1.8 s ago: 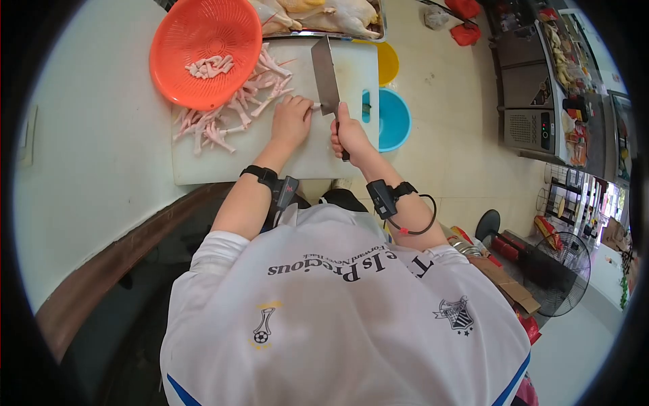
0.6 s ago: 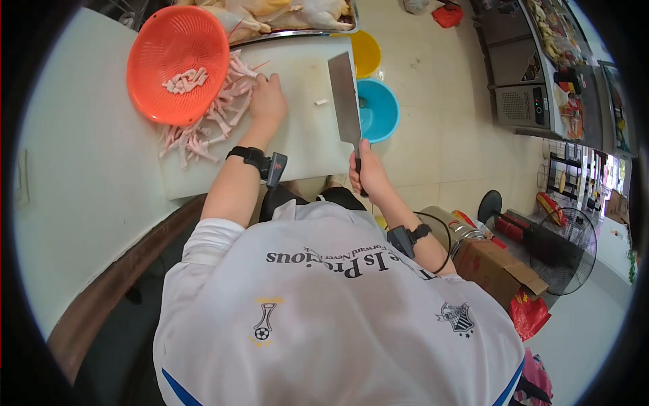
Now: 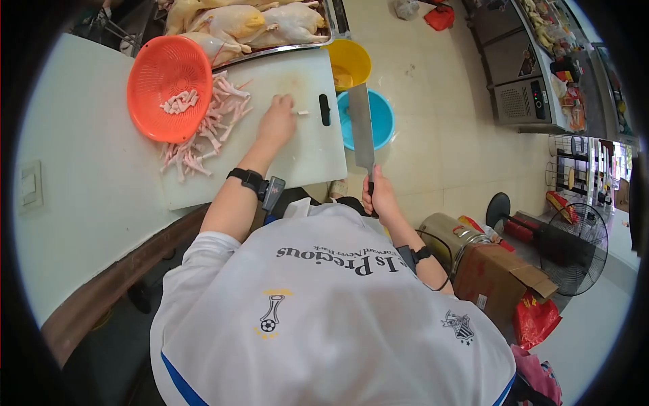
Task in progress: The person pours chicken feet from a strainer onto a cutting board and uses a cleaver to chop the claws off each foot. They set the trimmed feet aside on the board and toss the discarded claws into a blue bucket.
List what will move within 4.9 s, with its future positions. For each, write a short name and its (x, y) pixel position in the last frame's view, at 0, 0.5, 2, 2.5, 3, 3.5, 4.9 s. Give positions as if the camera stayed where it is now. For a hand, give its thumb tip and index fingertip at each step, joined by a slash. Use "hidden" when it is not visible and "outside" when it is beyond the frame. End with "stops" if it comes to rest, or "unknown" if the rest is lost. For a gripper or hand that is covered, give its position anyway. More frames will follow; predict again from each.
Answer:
steel cleaver with black handle: (362, 132) (346, 134) (198, 137) (198, 137) (198, 137) (257, 106) (263, 78)
raw chicken foot: (210, 136) (210, 136) (210, 136) (210, 136) (210, 136) (199, 163) (266, 120)
left hand: (291, 117)/(293, 105) (251, 108)/(252, 103) (129, 111)/(134, 103) (181, 60)/(185, 64) (137, 118)/(136, 114) (182, 155)/(177, 153) (250, 137)/(250, 127)
right hand: (378, 164)/(366, 187) (372, 159)/(364, 183) (262, 143)/(266, 131) (150, 204)/(143, 180) (222, 158)/(222, 137) (284, 141)/(295, 130) (288, 105)/(289, 132)

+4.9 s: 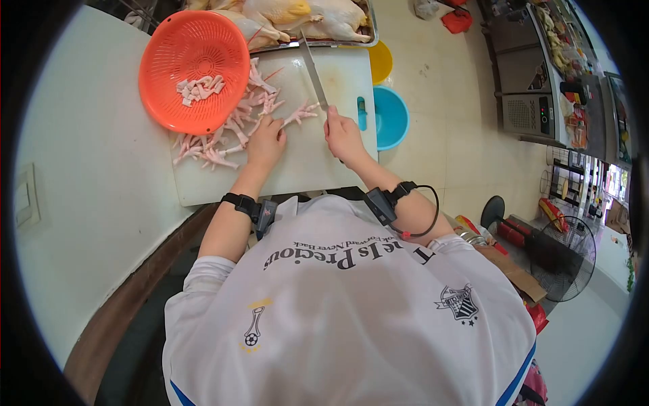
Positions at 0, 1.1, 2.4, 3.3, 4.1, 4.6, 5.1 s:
steel cleaver with black handle: (315, 77) hidden (316, 111) (324, 103) (323, 115) (314, 117) (335, 109)
raw chicken foot: (298, 116) (293, 126) (292, 136) (293, 141) (301, 147) (301, 146) (291, 141)
left hand: (282, 133)/(282, 123) (278, 139)/(279, 131) (276, 147)/(276, 142) (277, 151)/(277, 147) (281, 135)/(287, 130) (281, 136)/(286, 133) (283, 156)/(280, 153)

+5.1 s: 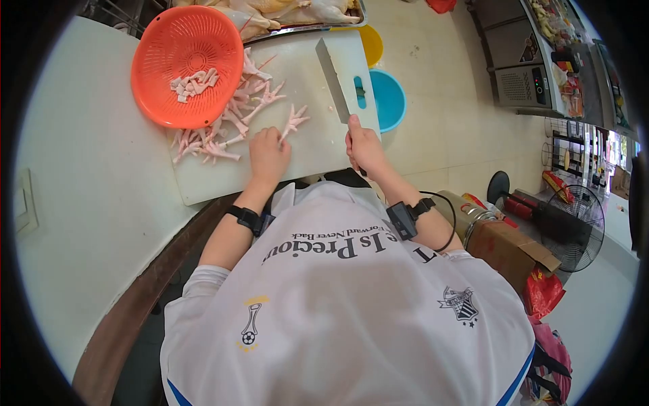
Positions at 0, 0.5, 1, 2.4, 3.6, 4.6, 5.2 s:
steel cleaver with black handle: (334, 84) (325, 60) (314, 100) (320, 84) (331, 110) (416, 101) (356, 92)
raw chicken foot: (292, 123) (299, 120) (297, 122) (310, 128) (290, 120) (300, 91) (315, 102)
left hand: (285, 141)/(281, 138) (297, 142)/(290, 144) (296, 143)/(290, 145) (301, 123)/(295, 120) (309, 128)/(293, 115) (289, 109)/(286, 96) (299, 109)/(296, 105)
right hand: (352, 117)/(350, 149) (332, 97)/(322, 131) (326, 127)/(320, 159) (334, 122)/(329, 152) (357, 135)/(360, 165) (432, 129)/(424, 153) (381, 123)/(376, 153)

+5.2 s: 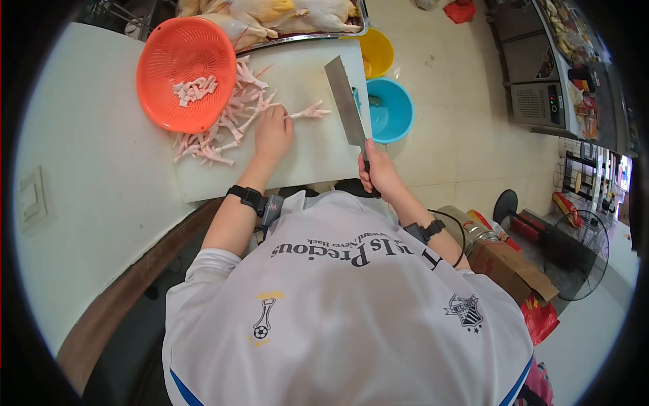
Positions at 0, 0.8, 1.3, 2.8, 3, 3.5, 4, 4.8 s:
steel cleaver with black handle: (346, 106) (330, 104) (314, 50) (357, 110) (369, 117) (337, 115) (305, 63) (306, 93)
raw chicken foot: (308, 113) (301, 110) (303, 115) (278, 125) (283, 122) (296, 116) (305, 110) (302, 112)
left hand: (291, 120)/(289, 115) (287, 128)/(288, 121) (292, 134)/(291, 129) (316, 114)/(315, 102) (278, 95)/(276, 86) (292, 128)/(288, 124) (295, 122)/(291, 119) (295, 122)/(293, 121)
right hand: (369, 139)/(363, 168) (347, 145)/(337, 175) (323, 82)/(313, 119) (374, 144)/(365, 174) (385, 148)/(374, 175) (360, 149)/(355, 177) (327, 105)/(321, 139) (324, 119)/(324, 150)

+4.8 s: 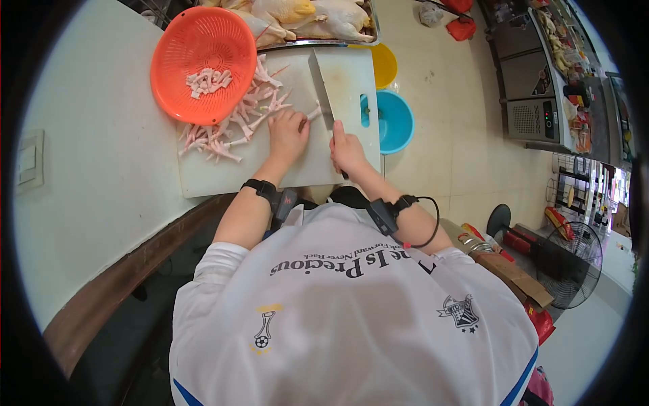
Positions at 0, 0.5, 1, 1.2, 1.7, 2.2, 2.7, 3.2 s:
steel cleaver with black handle: (321, 94) (308, 89) (322, 88) (319, 84) (326, 55) (320, 92) (315, 87) (312, 78)
right hand: (337, 120)/(335, 151) (321, 114)/(323, 139) (343, 107)/(338, 135) (342, 108)/(338, 137) (328, 97)/(321, 126) (338, 112)/(332, 145) (327, 120)/(328, 144) (325, 106)/(323, 140)

